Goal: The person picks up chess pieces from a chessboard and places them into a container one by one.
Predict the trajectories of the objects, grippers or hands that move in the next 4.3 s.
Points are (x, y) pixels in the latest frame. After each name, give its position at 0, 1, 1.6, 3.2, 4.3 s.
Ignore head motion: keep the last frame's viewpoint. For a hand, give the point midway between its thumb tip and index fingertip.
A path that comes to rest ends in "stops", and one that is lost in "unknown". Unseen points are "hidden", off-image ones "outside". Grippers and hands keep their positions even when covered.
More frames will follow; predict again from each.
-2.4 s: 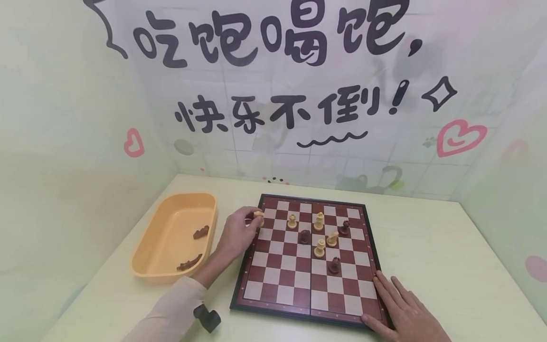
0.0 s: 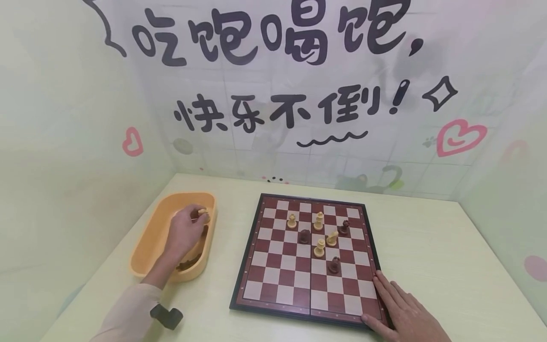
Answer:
orange plastic tray: (174, 237) (182, 236) stops
left hand: (199, 212) (208, 213) (213, 214) (238, 209) (263, 220)

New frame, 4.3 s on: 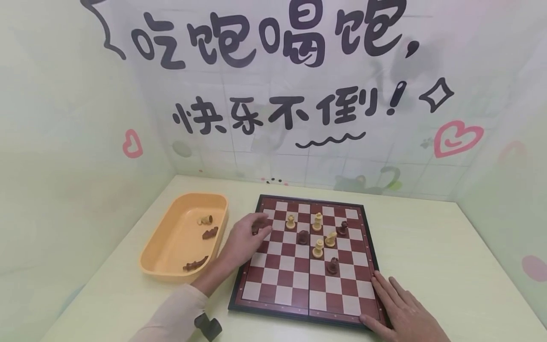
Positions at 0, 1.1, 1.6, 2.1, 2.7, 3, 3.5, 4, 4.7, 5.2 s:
dark brown chess piece: (303, 237) (303, 237) (303, 237) (303, 236) (303, 236) (303, 237) (303, 236) (302, 231) (293, 229) (285, 227)
left hand: (263, 221) (285, 227) (294, 230) (301, 235) (300, 234) (300, 234) (300, 235) (298, 229) (289, 227) (281, 225)

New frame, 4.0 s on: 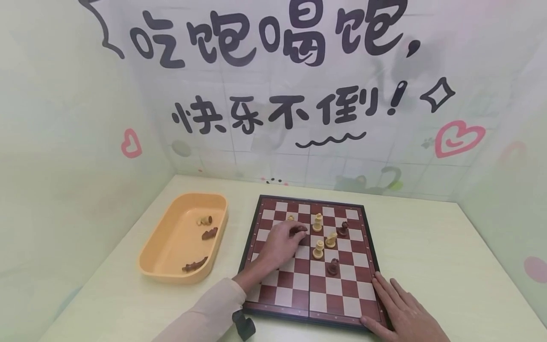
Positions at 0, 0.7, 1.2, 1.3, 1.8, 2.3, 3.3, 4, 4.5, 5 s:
dark brown chess piece: (302, 232) (293, 229) (285, 228) (282, 228) (268, 225) (258, 220) (240, 221) (222, 216) (210, 214) (200, 212)
left hand: (298, 230) (289, 227) (281, 226) (279, 226) (264, 220) (255, 216) (236, 215) (218, 212) (206, 210) (197, 208)

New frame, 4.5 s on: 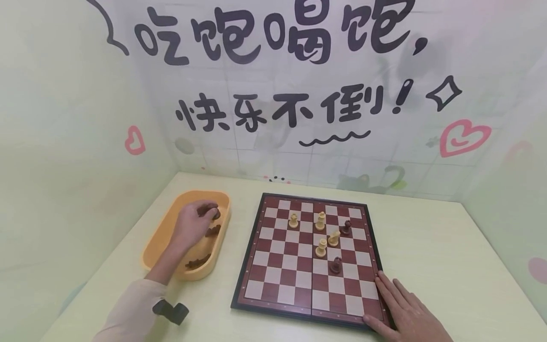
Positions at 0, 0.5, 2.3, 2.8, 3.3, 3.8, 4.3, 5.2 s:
dark brown chess piece: (214, 212) (204, 210) (179, 228) stops
left hand: (209, 208) (201, 206) (240, 210) (255, 214) (268, 218) (275, 217) (283, 217) (290, 218)

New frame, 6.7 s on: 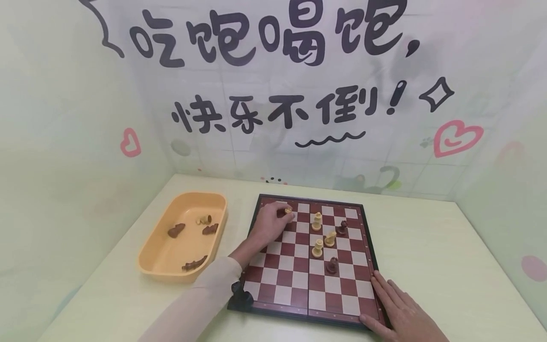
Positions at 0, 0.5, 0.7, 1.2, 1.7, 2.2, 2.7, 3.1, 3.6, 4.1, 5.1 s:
cream chess pawn: (288, 212) (285, 211) (283, 212) (278, 210) (269, 209) (260, 206) (250, 203) (237, 202) (226, 202) (216, 201) (198, 231)
left hand: (285, 211) (282, 211) (280, 210) (275, 209) (268, 208) (257, 205) (248, 203) (235, 201) (225, 201) (214, 200) (193, 201)

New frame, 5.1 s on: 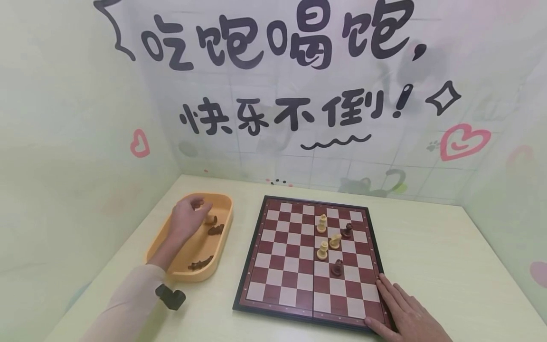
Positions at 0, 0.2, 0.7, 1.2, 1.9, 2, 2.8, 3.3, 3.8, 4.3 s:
left hand: (200, 201) (200, 198) (212, 196) (227, 200) (245, 206) (247, 208) (269, 217) (282, 223) (290, 228) (300, 238)

